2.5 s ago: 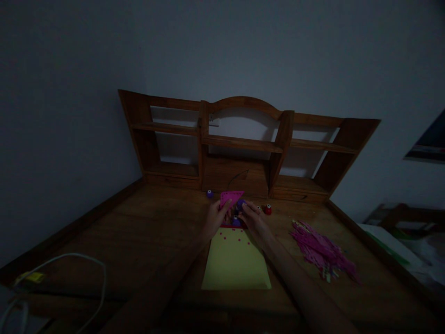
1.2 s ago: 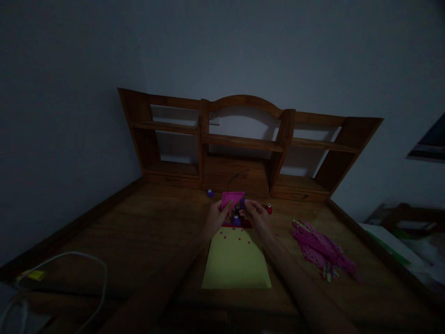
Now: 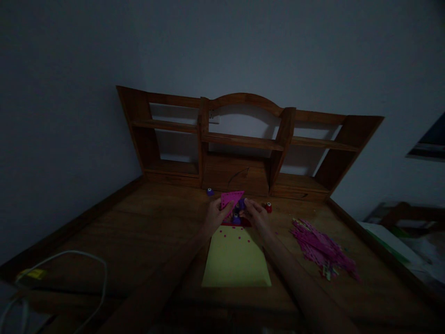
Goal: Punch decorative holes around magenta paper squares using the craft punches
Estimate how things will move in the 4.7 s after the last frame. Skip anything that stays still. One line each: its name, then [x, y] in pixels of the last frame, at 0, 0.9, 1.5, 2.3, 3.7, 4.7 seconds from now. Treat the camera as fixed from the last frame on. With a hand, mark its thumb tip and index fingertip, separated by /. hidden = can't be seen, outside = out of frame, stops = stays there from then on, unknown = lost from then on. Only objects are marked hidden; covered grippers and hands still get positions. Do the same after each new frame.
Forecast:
magenta paper square: [232, 199] [235, 209] [236, 211] [245, 201] [239, 200] [241, 201]
purple craft punch: [241, 204] [242, 208] [241, 211] [253, 202] [246, 205] [242, 209]
left hand: [234, 203]/[231, 207] [239, 209]/[239, 209] [240, 211]/[242, 211] [228, 196]/[236, 206] [240, 207]/[239, 209] [239, 208]/[238, 212]
right hand: [246, 202]/[242, 203] [245, 204]/[244, 206] [244, 207]/[244, 211] [256, 199]/[255, 203] [249, 202]/[249, 202] [243, 207]/[244, 208]

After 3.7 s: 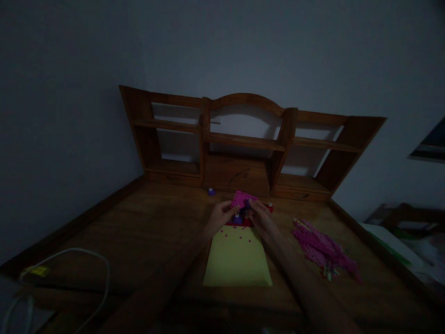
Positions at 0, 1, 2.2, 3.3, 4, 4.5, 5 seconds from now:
right hand: [250, 202]/[250, 202] [244, 207]/[245, 208] [239, 211]/[242, 210] [241, 208]/[243, 208] stops

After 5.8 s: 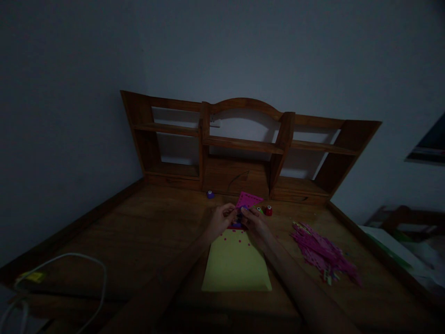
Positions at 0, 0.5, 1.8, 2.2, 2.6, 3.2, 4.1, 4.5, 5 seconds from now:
magenta paper square: [247, 200] [245, 201] [243, 204] [242, 201] [240, 203] [231, 200] [226, 197] stops
purple craft punch: [243, 212] [242, 212] [240, 215] [239, 213] [237, 214] [237, 213] [243, 213] [233, 226] [230, 229]
right hand: [243, 210]/[245, 213] [242, 210]/[244, 214] [240, 213]/[244, 216] [239, 212]/[239, 213] [235, 215]/[237, 213] [237, 212]/[235, 212] [245, 204]/[238, 215] [226, 228]/[225, 229] [228, 224]/[225, 225]

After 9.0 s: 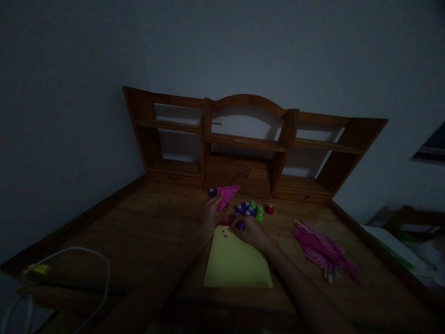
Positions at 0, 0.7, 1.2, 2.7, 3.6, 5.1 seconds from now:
purple craft punch: [241, 225] [240, 224] [247, 217] [248, 215] [247, 216] [253, 211]
right hand: [232, 229]/[232, 229] [230, 229]/[232, 229] [233, 218]/[235, 220] [233, 220]/[233, 214] [232, 222]/[234, 217] [243, 207]/[245, 197]

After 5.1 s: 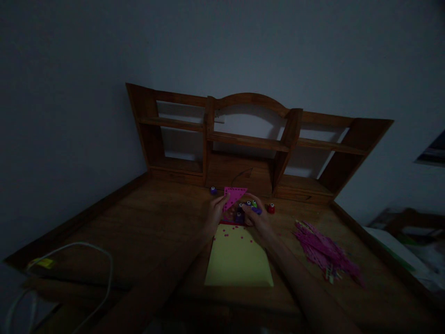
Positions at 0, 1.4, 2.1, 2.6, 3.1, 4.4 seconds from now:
magenta paper square: [234, 196] [243, 199] [240, 203] stops
left hand: [231, 195]/[235, 198] [234, 196]/[240, 208] [240, 201]/[239, 206] [238, 199]/[240, 205] [233, 197]/[239, 199] [233, 196]/[238, 198]
right hand: [245, 206]/[247, 196] [253, 201]/[250, 200] [250, 204]/[255, 196] [245, 206]/[246, 211] stops

